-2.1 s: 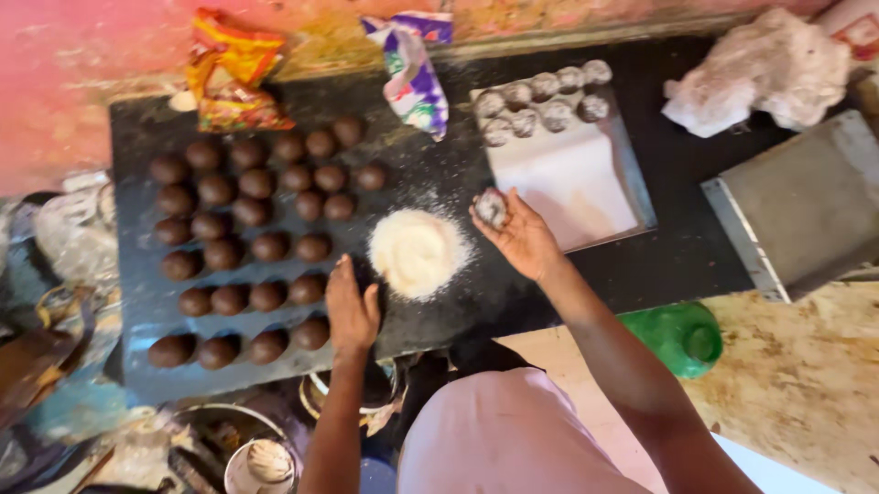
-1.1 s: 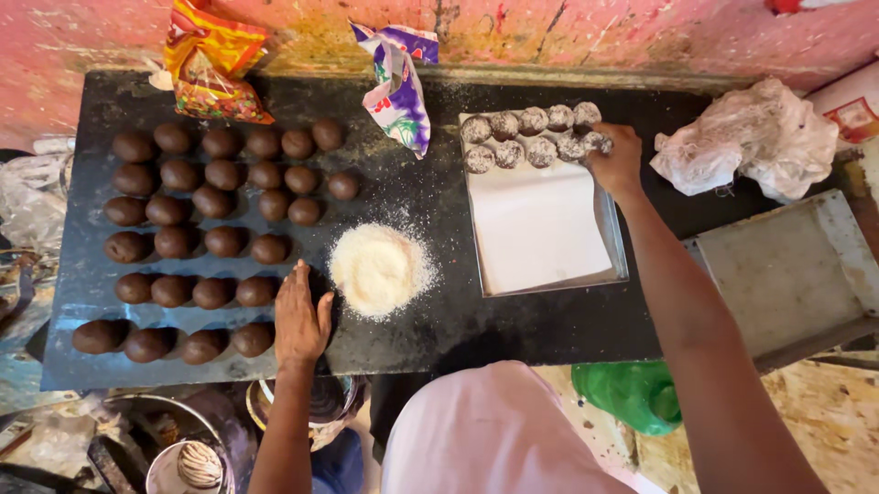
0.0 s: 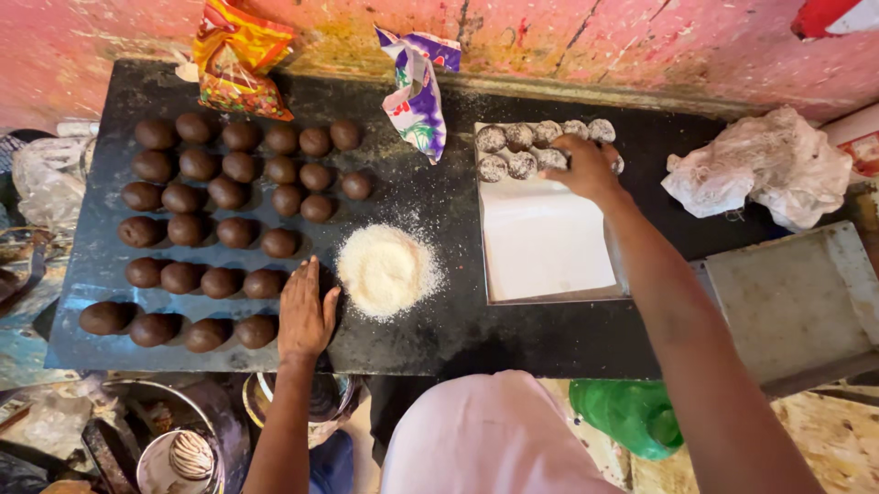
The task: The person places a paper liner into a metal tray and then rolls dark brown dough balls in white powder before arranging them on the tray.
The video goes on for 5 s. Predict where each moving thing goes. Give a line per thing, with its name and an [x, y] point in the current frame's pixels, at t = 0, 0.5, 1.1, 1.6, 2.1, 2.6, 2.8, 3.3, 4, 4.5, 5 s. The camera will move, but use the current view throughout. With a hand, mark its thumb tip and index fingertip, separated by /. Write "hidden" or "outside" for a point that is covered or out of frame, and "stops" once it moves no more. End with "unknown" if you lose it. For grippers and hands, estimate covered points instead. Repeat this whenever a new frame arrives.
dark brown dough ball: [317, 209] [317, 209] [317, 209] [317, 209] [314, 210] [386, 276] [402, 265] [440, 240] [493, 199] stops
dark brown dough ball: [357, 185] [357, 185] [357, 185] [357, 185] [357, 185] [357, 185] [357, 185] [357, 185] [357, 185] [348, 195] [385, 263]
left hand: [337, 288]/[311, 257] [338, 288]/[311, 256] [340, 287]/[317, 256] [339, 288]/[317, 260] [332, 296]/[324, 277] [329, 296]/[320, 274] [329, 298]/[321, 275] [334, 295]/[323, 270] stops
right hand: [548, 174]/[561, 143] [571, 171]/[582, 143] [608, 173]/[622, 140] [556, 168]/[562, 152] [300, 216]/[324, 193] [377, 319]/[381, 278] [360, 295]/[360, 265] [457, 227]/[443, 224] [486, 213]/[501, 177] [337, 207]/[356, 176] [376, 312]/[375, 276]

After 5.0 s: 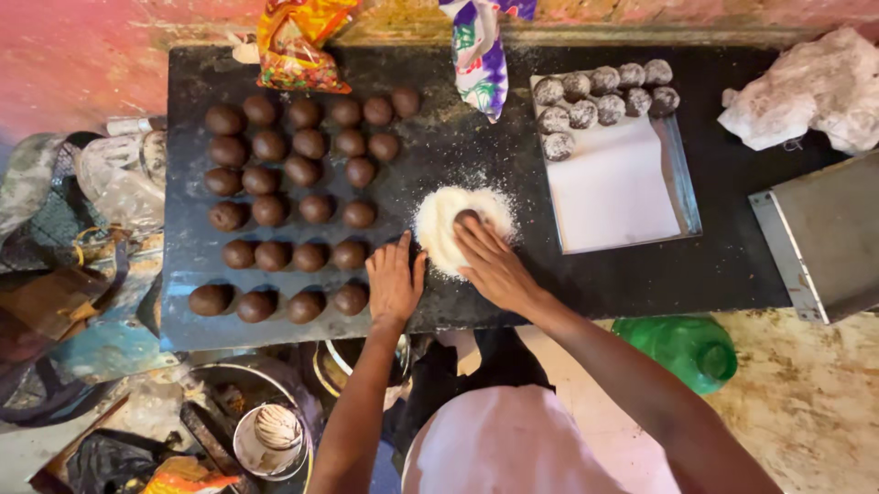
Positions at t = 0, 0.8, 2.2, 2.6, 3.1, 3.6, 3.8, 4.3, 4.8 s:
dark brown dough ball: [467, 221] [603, 146] [587, 139] stops
dark brown dough ball: [383, 145] [383, 145] [474, 210] [529, 187] [596, 159] [618, 134] stops
dark brown dough ball: [405, 102] [405, 102] [405, 102] [405, 102] [405, 102] [405, 102] [405, 102] [410, 125] [461, 160]
right hand: [464, 269]/[460, 235] [585, 163]/[601, 130] [477, 244]/[469, 200] [443, 210]/[427, 201] [583, 176]/[585, 149] [604, 148]/[628, 115] [528, 147]/[533, 119] [409, 142]/[418, 109] [441, 274]/[425, 244]

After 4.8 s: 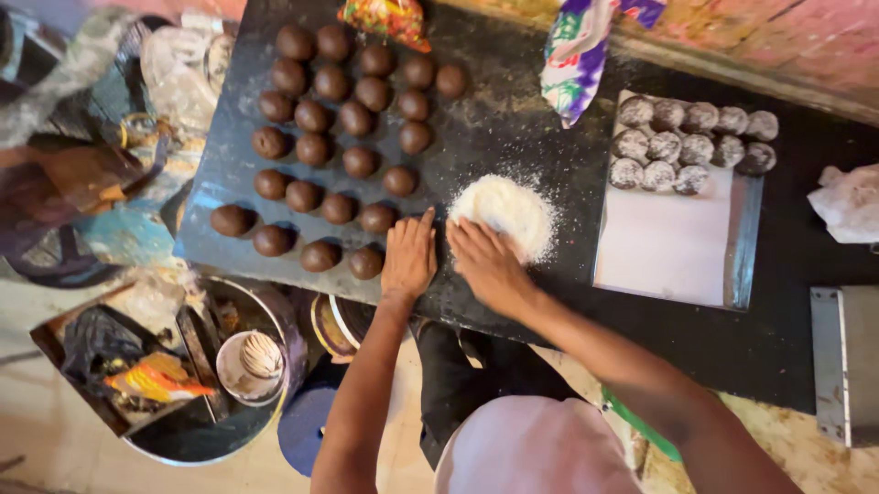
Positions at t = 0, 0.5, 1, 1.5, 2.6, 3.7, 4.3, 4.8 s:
dark brown dough ball: [520, 159] [565, 217] [730, 185] [720, 184] stops
dark brown dough ball: [378, 218] [378, 218] [378, 218] [378, 218] [480, 225] [758, 196] [750, 190] [750, 190]
left hand: [436, 233]/[432, 209] [440, 234]/[432, 209] [449, 235]/[438, 208] [456, 244]/[444, 220] [434, 242]/[440, 217] [449, 233]/[442, 210] [451, 238]/[440, 214] [450, 240]/[439, 214]
right hand: [462, 269]/[456, 233] [580, 209]/[566, 198] [717, 194]/[744, 175] [663, 182]/[681, 164] [463, 268]/[460, 236] [742, 202]/[770, 179] [642, 186]/[658, 170] [357, 296]/[353, 256]

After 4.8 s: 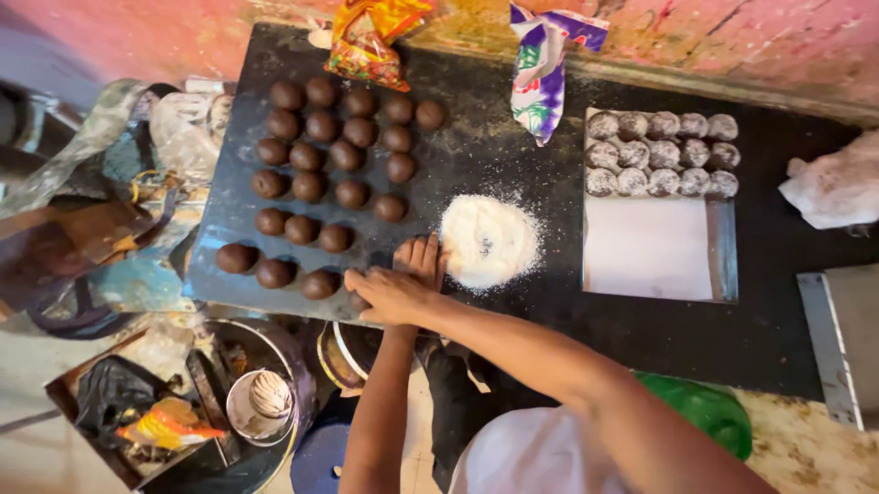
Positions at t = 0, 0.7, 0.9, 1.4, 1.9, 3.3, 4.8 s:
dark brown dough ball: [360, 298] [463, 234] [492, 216] [606, 213] [598, 210] stops
dark brown dough ball: [390, 207] [390, 207] [390, 207] [390, 207] [390, 207] [545, 213] [629, 210]
dark brown dough ball: [400, 167] [400, 167] [400, 167] [400, 167] [400, 167] [400, 167] [491, 194]
left hand: [444, 256]/[432, 232] [411, 250]/[410, 223] [415, 244]/[411, 220] [428, 243]/[418, 221] stops
right hand: [360, 315]/[354, 278] [453, 231]/[443, 216] [504, 203]/[487, 201] [590, 226]/[611, 198] [475, 218]/[477, 192] [561, 205]/[553, 195] [475, 223]/[496, 177]

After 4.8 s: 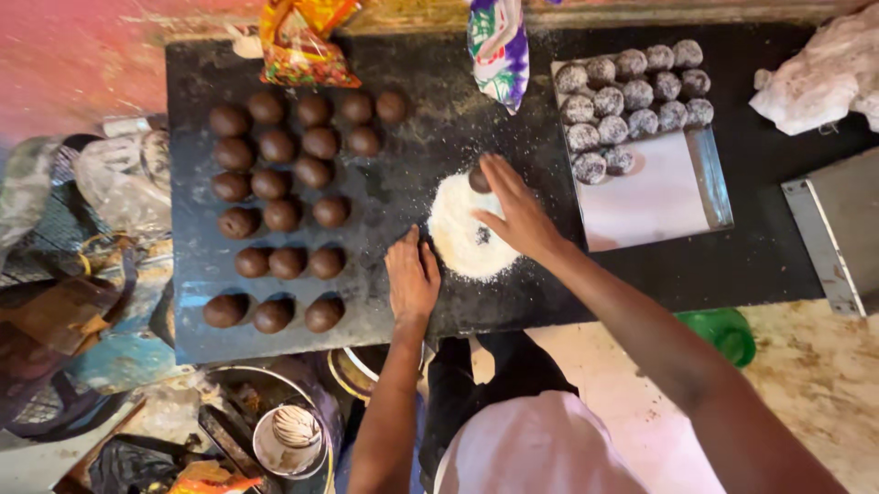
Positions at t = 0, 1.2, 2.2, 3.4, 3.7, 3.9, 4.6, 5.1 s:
dark brown dough ball: [481, 178] [652, 155] [644, 154] stops
dark brown dough ball: [324, 314] [324, 314] [330, 325] [602, 205] [596, 202] stops
dark brown dough ball: [325, 262] [325, 262] [325, 262] [325, 262] [325, 262] [325, 262] [327, 268] [427, 242]
left hand: [427, 246]/[414, 225] [433, 243]/[413, 221] [433, 247]/[415, 225] [415, 243]/[394, 222] [419, 244]/[396, 222] [419, 242]/[399, 222] [419, 245]/[410, 234] [394, 248]/[386, 226]
right hand: [473, 213]/[484, 160] [643, 169]/[655, 136] [336, 339]/[319, 304] [577, 224]/[594, 187] [585, 219]/[603, 181] [583, 215]/[599, 174] [327, 291]/[329, 251] [443, 284]/[430, 256]

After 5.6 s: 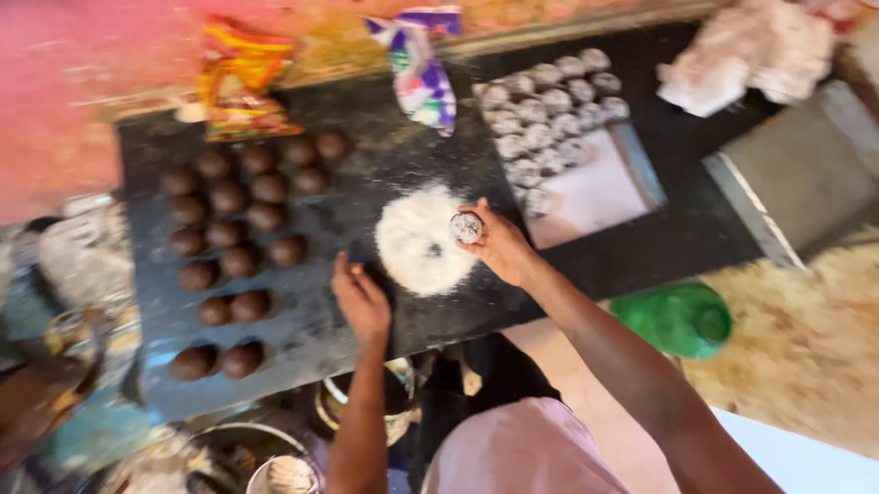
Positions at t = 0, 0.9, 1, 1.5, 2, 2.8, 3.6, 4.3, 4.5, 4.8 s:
dark brown dough ball: [467, 226] [536, 228] [544, 228] stops
dark brown dough ball: [286, 251] [286, 251] [286, 251] [312, 243] [425, 221] [576, 192] [557, 188] stops
dark brown dough ball: [310, 180] [310, 180] [310, 180] [310, 180] [310, 180] [310, 180] [310, 180] [413, 259] [424, 241] [440, 215]
left hand: [358, 269]/[339, 254] [374, 267]/[357, 254] [382, 269]/[366, 256] [387, 275]/[370, 256] [375, 262]/[364, 248] [378, 263]/[360, 248] [368, 271]/[352, 251] stops
right hand: [475, 213]/[462, 214] [480, 245]/[491, 213] [397, 269]/[397, 243] [307, 262]/[314, 221] [428, 254]/[412, 235] [563, 208]/[572, 173] [318, 192]/[331, 178] [416, 301]/[406, 269] [384, 245]/[370, 235] [448, 196]/[435, 200]

